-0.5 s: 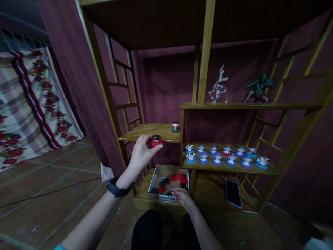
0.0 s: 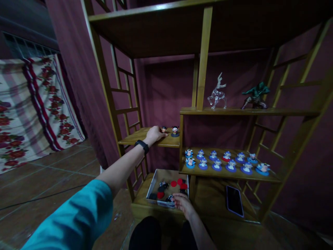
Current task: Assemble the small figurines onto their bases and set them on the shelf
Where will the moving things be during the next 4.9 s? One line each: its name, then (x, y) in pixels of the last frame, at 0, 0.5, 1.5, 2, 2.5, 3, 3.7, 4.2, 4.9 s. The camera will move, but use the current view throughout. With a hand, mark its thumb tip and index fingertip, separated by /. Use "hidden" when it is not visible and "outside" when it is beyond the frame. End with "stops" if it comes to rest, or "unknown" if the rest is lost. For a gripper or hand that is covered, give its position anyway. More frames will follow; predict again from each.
left hand: (168, 136)/(162, 134) (170, 138)/(164, 137) (168, 135)/(164, 131) (160, 179)/(163, 177) (164, 178)/(166, 176) (162, 183)/(165, 182) (166, 187)/(168, 182) (170, 183)/(171, 181) (160, 182)/(161, 182)
right hand: (175, 197)/(174, 196) (175, 197)/(174, 196) (176, 198)/(175, 196) (179, 195)/(178, 193) (174, 192)/(172, 191) (174, 196)/(173, 196) (179, 190)/(176, 190) (178, 187)/(175, 183) (172, 180)/(174, 180)

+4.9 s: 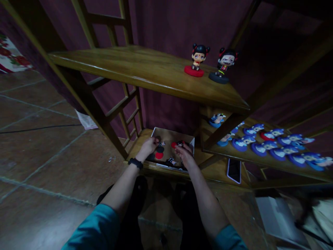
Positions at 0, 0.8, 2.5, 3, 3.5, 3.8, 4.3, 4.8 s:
black-haired figurine in dark outfit: hidden (185, 160) hidden (174, 145) (173, 144) (172, 146) (171, 154) (173, 162)
round black base: (160, 149) (163, 148) (169, 147) (169, 149) (169, 150) (169, 151) (169, 159) (172, 167)
left hand: (159, 144)/(160, 143) (163, 152)/(165, 144) (172, 146)/(169, 144) (171, 147)/(169, 146) (169, 147)/(168, 145) (170, 150)/(170, 145) (172, 163)/(168, 155) (176, 174)/(173, 163)
right hand: (177, 146)/(178, 145) (186, 141)/(188, 141) unknown

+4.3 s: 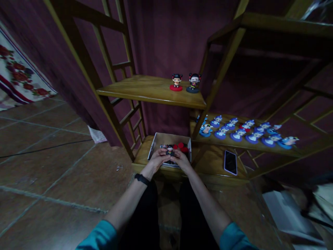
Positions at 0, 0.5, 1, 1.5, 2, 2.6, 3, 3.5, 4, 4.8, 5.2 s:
black-haired figurine in dark outfit: (170, 150) (172, 156) (172, 157) (172, 157) (172, 158) (170, 159) (171, 159) (171, 160) (169, 159) (172, 157) (173, 156)
round black base: (169, 155) (172, 161) stops
left hand: (171, 157)/(167, 152) (175, 165)/(172, 158) (175, 165)/(170, 159) (173, 164)/(171, 159) (170, 162)/(169, 159) (170, 162)/(168, 161) (171, 162)/(170, 161) (170, 162)/(169, 161) (170, 162)/(168, 162) (170, 160)/(170, 159) (171, 162)/(171, 158)
right hand: (171, 158)/(171, 151) (173, 166)/(174, 157) (175, 163)/(174, 158) (176, 161)/(175, 158) (176, 163)/(176, 158) (176, 162)/(175, 158) (176, 162)/(175, 159) (176, 163)/(176, 161) (176, 162)/(174, 159) (176, 161)/(176, 159) (176, 160)/(177, 158)

